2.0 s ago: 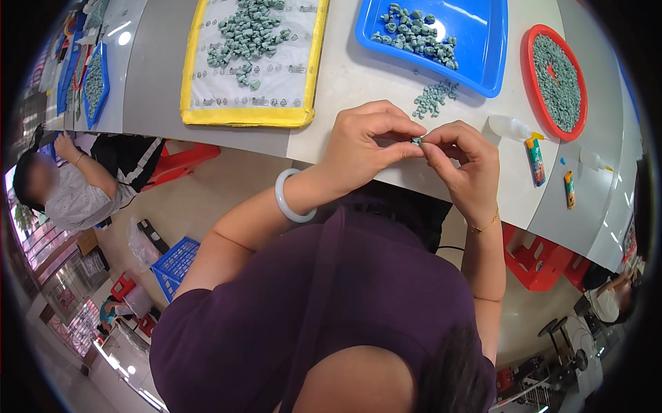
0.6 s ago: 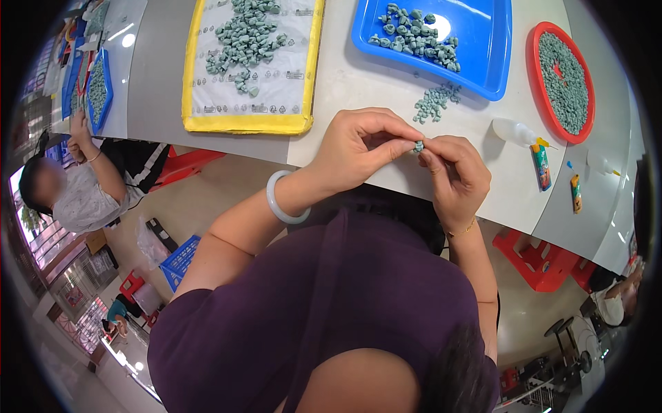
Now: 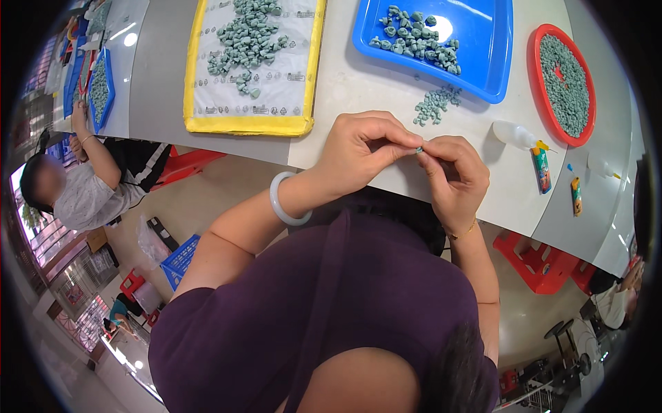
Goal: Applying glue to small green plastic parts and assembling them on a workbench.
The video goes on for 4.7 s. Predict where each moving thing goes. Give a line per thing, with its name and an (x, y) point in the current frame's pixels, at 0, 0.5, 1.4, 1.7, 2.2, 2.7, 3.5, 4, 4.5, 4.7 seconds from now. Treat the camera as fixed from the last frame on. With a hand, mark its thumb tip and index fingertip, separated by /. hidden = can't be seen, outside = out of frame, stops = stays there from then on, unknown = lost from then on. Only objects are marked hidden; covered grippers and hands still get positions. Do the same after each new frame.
white glue bottle with yellow nozzle: (514, 135) (514, 135) (514, 135) (514, 135) (514, 135) (486, 148) (475, 167) stops
left hand: (407, 150)/(418, 144) (409, 150)/(421, 139) (411, 142)/(414, 135) (292, 64)/(289, 57) (283, 63)/(284, 56) (400, 134)/(409, 126) (410, 149)/(410, 132) (413, 151)/(410, 132) stops
right hand: (423, 154)/(425, 145) (428, 151)/(426, 139) (426, 151)/(428, 136) (441, 78)/(442, 60) (507, 168)/(556, 175) (471, 153)/(481, 128) (480, 166)/(482, 154) (480, 167)/(480, 157) (485, 171)/(483, 156) (485, 170)/(484, 153)

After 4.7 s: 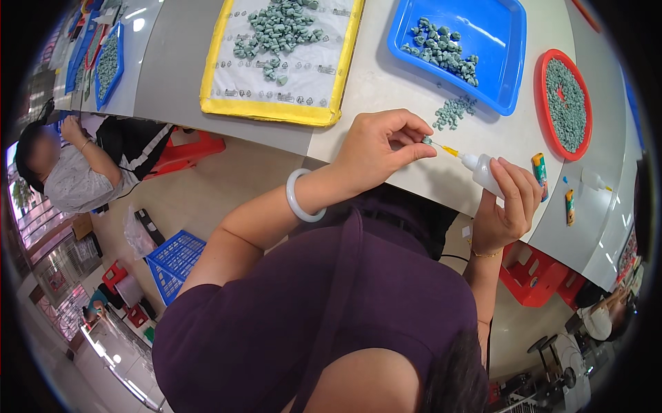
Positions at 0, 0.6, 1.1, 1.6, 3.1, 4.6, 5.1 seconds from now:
white glue bottle with yellow nozzle: (487, 173) (524, 154) stops
small green plastic part: (427, 140) (425, 134) (425, 134) (425, 133) (428, 145) (431, 109) hidden
left hand: (432, 154)/(426, 136) (426, 147)/(431, 130) (421, 145)/(430, 128) (426, 143)/(431, 127) (426, 155)/(433, 138) (431, 116)/(435, 105) (323, 1)/outside
right hand: (492, 177)/(495, 159) (508, 149)/(526, 143) (471, 132)/(463, 123) (467, 149)/(465, 141) (436, 148)/(440, 144) (472, 184)/(477, 173) outside

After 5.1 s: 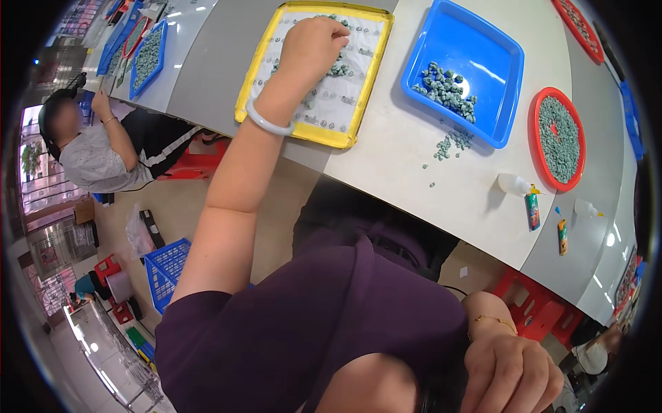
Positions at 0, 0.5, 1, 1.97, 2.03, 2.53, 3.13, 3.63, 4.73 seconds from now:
white glue bottle with yellow nozzle: (514, 185) (514, 185) (514, 185) (481, 196) (480, 196) (479, 194) (486, 193) (513, 179) (513, 179)
small green plastic part: hidden hidden (411, 152) (430, 168) stops
left hand: (350, 40)/(349, 32) (354, 45)/(358, 36) (406, 160)/(414, 145) (432, 178)/(433, 164) (432, 179)/(433, 165) (433, 180)/(434, 166) (432, 179)/(433, 166) stops
right hand: outside (512, 393)/(507, 392) (441, 190)/(446, 173) (484, 197)/(487, 182) (484, 197)/(486, 183) (483, 197)/(485, 183) (489, 196)/(494, 183) (505, 191)/(515, 192) (464, 170)/(466, 167)

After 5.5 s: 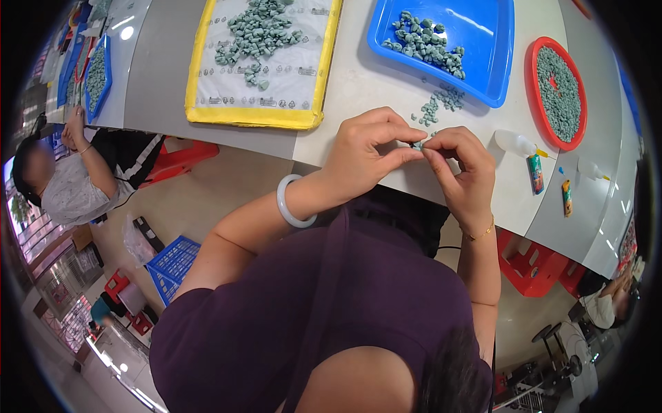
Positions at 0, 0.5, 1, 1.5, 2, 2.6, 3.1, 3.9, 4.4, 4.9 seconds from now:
white glue bottle with yellow nozzle: (515, 144) (515, 144) (515, 144) (515, 144) (515, 144) (515, 144) (509, 147) (473, 169) stops
small green plastic part: hidden hidden hidden hidden hidden (302, 2) (412, 134) stops
left hand: (416, 156)/(424, 135) (412, 162)/(423, 145) (408, 147)/(424, 137) (415, 146)/(431, 137) (383, 14)/(377, 5) (309, 10)/outside (412, 146)/(421, 131) (419, 147)/(416, 129) stops
right hand: (431, 151)/(432, 146) (422, 155)/(426, 150) (426, 150)/(429, 145) (429, 148)/(432, 144) (452, 147)/(451, 128) (456, 159)/(463, 144) (504, 150)/(509, 133) (477, 170)/(479, 155) stops

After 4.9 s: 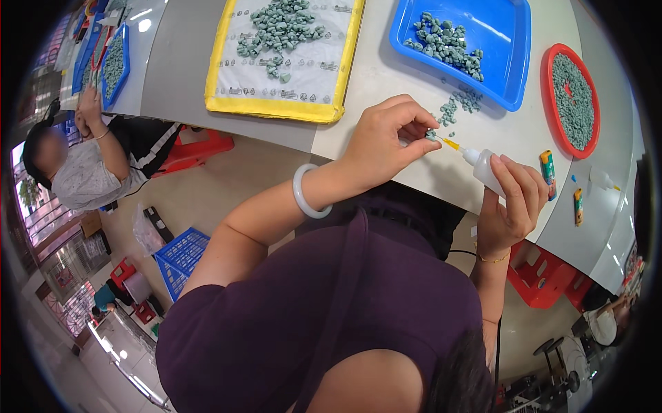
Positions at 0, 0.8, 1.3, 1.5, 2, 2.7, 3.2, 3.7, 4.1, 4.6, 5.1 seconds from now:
white glue bottle with yellow nozzle: (488, 169) (507, 166) (530, 157) stops
small green plastic part: (430, 134) (431, 133) (424, 126) (425, 127) (427, 127) (431, 141) (436, 139) (433, 142) (444, 117) hidden hidden
left hand: (437, 147)/(434, 128) (435, 145)/(435, 128) (431, 137)/(436, 122) (426, 139)/(435, 122) (427, 138)/(437, 120) (429, 150)/(438, 133) (427, 144)/(441, 131) (426, 139)/(440, 134) (440, 125)/(446, 109) outside (369, 58)/(372, 61)
right hand: (491, 173)/(495, 156) (504, 166)/(516, 151) (506, 159)/(518, 159) (470, 131)/(470, 128) (467, 133)/(468, 128) (439, 143)/(444, 140) (441, 145)/(445, 140) (442, 146)/(445, 142) (448, 143)/(450, 132) (454, 141)/(453, 130) (522, 193)/(545, 194)

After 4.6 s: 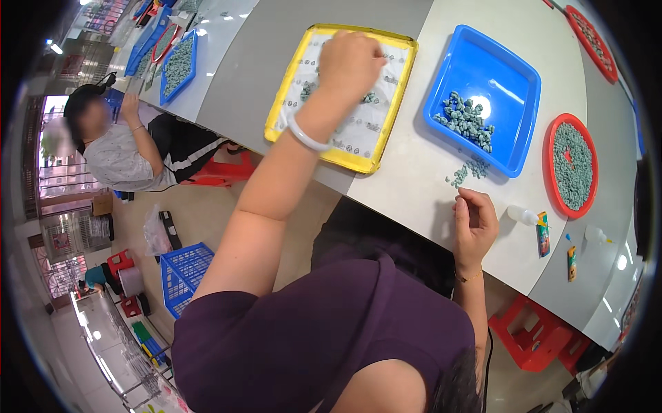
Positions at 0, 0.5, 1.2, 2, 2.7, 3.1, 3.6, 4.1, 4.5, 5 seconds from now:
white glue bottle with yellow nozzle: (522, 215) (522, 215) (490, 225) (489, 225) (490, 226) (524, 209) stops
left hand: (388, 63)/(383, 57) (404, 126)/(406, 128) (447, 207)/(453, 190) (446, 207)/(453, 190) (447, 206)/(454, 189) (447, 199)/(453, 186) stops
right hand: (461, 200)/(462, 191) (514, 245)/(533, 246) (487, 227)/(497, 211) (494, 232)/(493, 216) (497, 231)/(497, 216) (515, 206)/(533, 199) (465, 199)/(469, 197) (454, 201)/(458, 202) (460, 216)/(462, 213) (456, 209)/(457, 204)

